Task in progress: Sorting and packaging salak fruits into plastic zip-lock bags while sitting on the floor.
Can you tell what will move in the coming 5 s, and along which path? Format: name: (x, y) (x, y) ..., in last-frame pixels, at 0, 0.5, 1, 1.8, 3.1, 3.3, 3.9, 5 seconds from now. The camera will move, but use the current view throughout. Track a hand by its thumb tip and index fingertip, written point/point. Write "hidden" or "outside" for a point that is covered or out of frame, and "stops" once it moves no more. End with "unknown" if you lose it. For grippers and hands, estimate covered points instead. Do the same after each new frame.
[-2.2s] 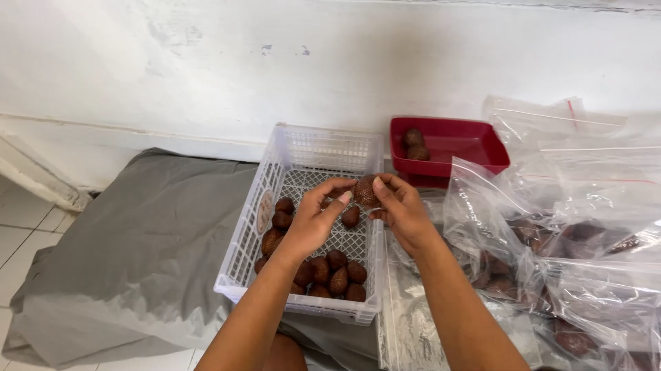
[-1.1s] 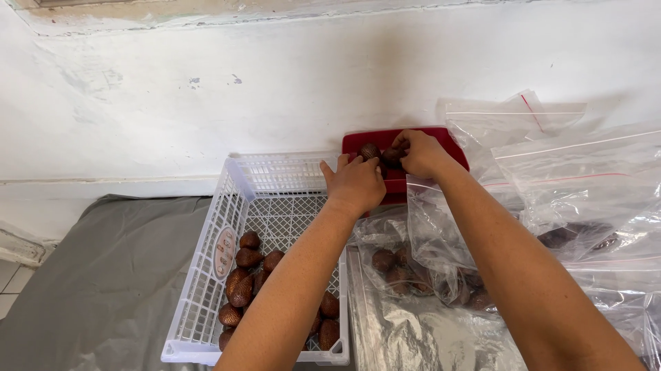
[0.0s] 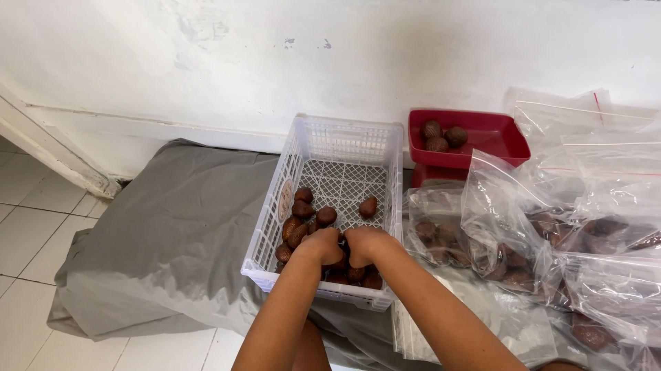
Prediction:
brown salak fruit: hidden (343, 226) (339, 199) (338, 198) (346, 194) (352, 189) (445, 141) (456, 139)
left hand: (334, 249)/(336, 250) (336, 221)/(336, 221) (321, 189)/(329, 199) (318, 191)/(330, 199) (322, 194)/(334, 193) (331, 198)/(338, 189) (396, 191)/(400, 177) (441, 171)/(451, 140)
right hand: (358, 258)/(355, 255) (355, 241)/(347, 221) (337, 215)/(341, 189) (340, 207)/(343, 188) (343, 202)/(349, 184) (350, 199)/(353, 181) (435, 156)/(456, 130) (456, 145)/(459, 135)

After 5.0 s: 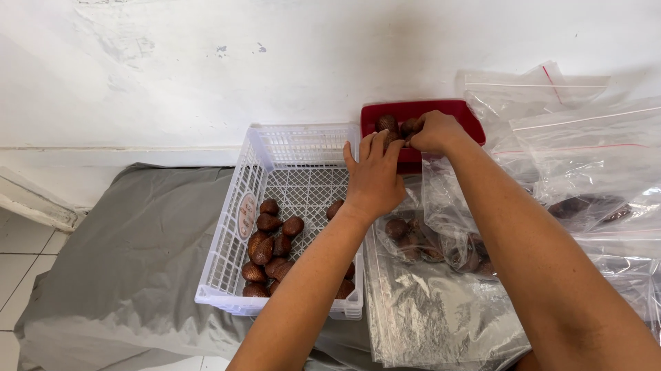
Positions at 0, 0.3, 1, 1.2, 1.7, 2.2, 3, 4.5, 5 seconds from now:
left hand: (391, 177)/(397, 143) (385, 221)/(401, 189) (409, 353)/(407, 317) (408, 347)/(405, 313) (408, 347)/(405, 313) (405, 345)/(406, 313) (404, 341)/(405, 324) (396, 334)/(397, 317) (396, 332)/(398, 316)
right hand: (411, 145)/(415, 133) (432, 124)/(433, 114) (413, 340)/(416, 305) (410, 337)/(413, 304) stops

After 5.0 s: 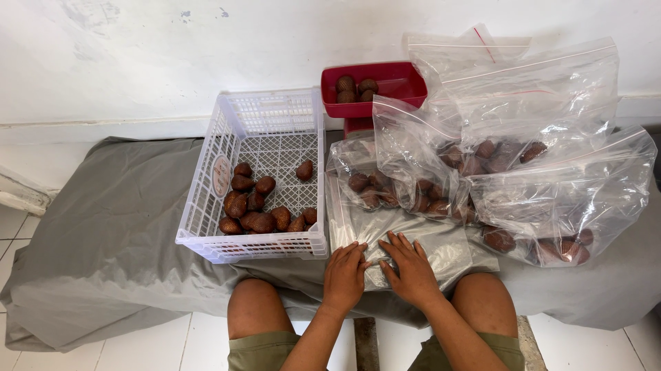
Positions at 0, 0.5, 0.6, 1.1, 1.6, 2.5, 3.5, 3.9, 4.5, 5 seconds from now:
empty clear zip-lock bag: (408, 242) (408, 242) (408, 242) (404, 246) (398, 245) (394, 244) (431, 242) (395, 254) (332, 241) (378, 282)
left hand: (365, 263)/(366, 249) (365, 264)/(366, 251) (365, 264)/(366, 250) (371, 256)/(368, 255) (389, 255)/(359, 237) (386, 237)/(355, 212) (456, 286)/(463, 275) (373, 237)/(387, 235) (266, 240)/(263, 235) (368, 255)/(376, 254)
right hand: (381, 265)/(382, 243) (382, 264)/(383, 243) (382, 265)/(382, 243) (391, 257)/(382, 253) (422, 232)/(412, 231) (416, 227)/(407, 238) (403, 256)/(400, 237) (403, 245)/(402, 228) (435, 260)/(432, 247) (387, 270)/(384, 248)

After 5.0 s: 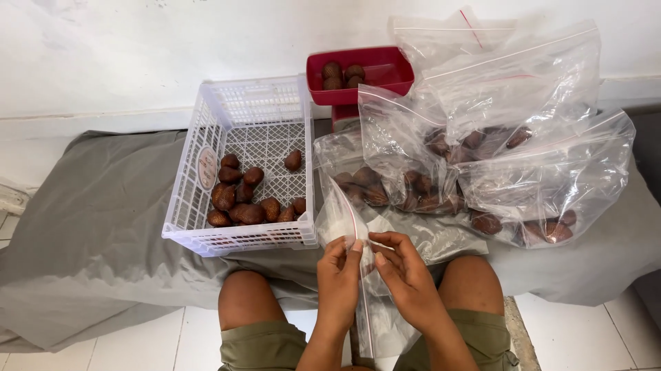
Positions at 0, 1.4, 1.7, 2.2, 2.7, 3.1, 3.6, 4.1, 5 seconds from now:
empty clear zip-lock bag: (370, 273) (379, 269) (380, 273) (368, 277) (367, 275) (389, 268) (399, 270) (353, 272) (398, 258)
left hand: (359, 247)/(367, 245) (377, 272)/(388, 251) (320, 249)/(333, 260) (322, 260)/(334, 250) (381, 303)/(379, 277) (386, 310)/(368, 289) (339, 273)/(335, 274) (294, 263)/(296, 282) (322, 260)/(338, 248)
right hand: (378, 261)/(375, 239) (398, 259)/(394, 264) (433, 251)/(425, 246) (409, 285)/(402, 267) (414, 268)/(408, 276) (480, 245)/(467, 250) (499, 248)/(494, 252) (437, 304)/(420, 278) (477, 269)/(494, 234)

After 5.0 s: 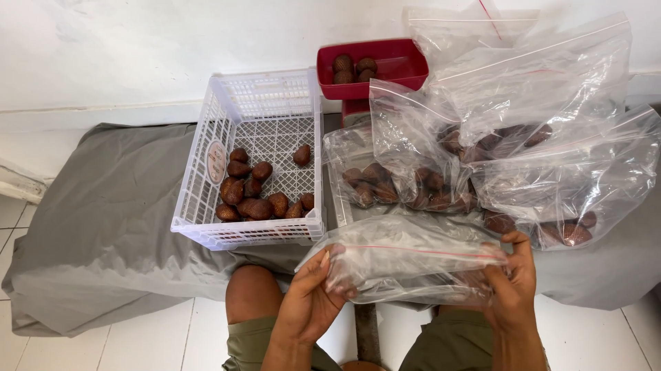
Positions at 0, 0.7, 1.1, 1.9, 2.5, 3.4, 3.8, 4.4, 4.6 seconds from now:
empty clear zip-lock bag: (405, 260) (425, 255) (397, 253) (429, 264) (400, 264) (410, 254) (398, 258) (377, 272) (386, 260)
left hand: (327, 260)/(343, 248) (369, 294)/(363, 295) (312, 247)/(316, 239) (343, 271)/(348, 265) (307, 245)/(322, 246) (344, 270)/(347, 252) (322, 270)/(329, 255) (286, 259)/(298, 252) (328, 281)/(323, 266)
right hand: (486, 273)/(504, 238) (524, 236)/(529, 226) (464, 261)/(462, 252) (524, 258)/(505, 244) (486, 246)/(466, 243) (459, 268)/(458, 250) (469, 265)/(466, 251) (457, 283)/(454, 291) (452, 285)/(449, 261)

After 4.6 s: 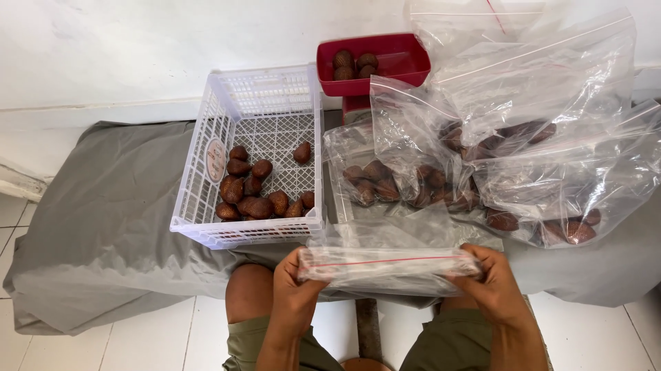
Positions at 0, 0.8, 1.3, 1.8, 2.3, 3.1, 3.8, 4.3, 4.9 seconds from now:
empty clear zip-lock bag: (387, 258) (398, 269) (378, 271) (401, 241) (402, 266) (401, 244) (416, 249) (409, 244) (404, 241)
left hand: (329, 279)/(325, 264) (322, 275)/(335, 271) (293, 265)/(310, 253) (325, 266)/(315, 252) (328, 272)/(339, 270) (335, 270)/(317, 249) (339, 253)/(353, 225) (341, 265)/(355, 236) (353, 270)/(374, 231)
right hand: (455, 282)/(451, 258) (473, 262)/(466, 246) (458, 306)/(442, 287) (482, 253)/(491, 249) (481, 243)/(468, 236) (482, 263)/(498, 244) (470, 261)/(493, 257) (475, 245)/(488, 241) (420, 271)/(413, 215)

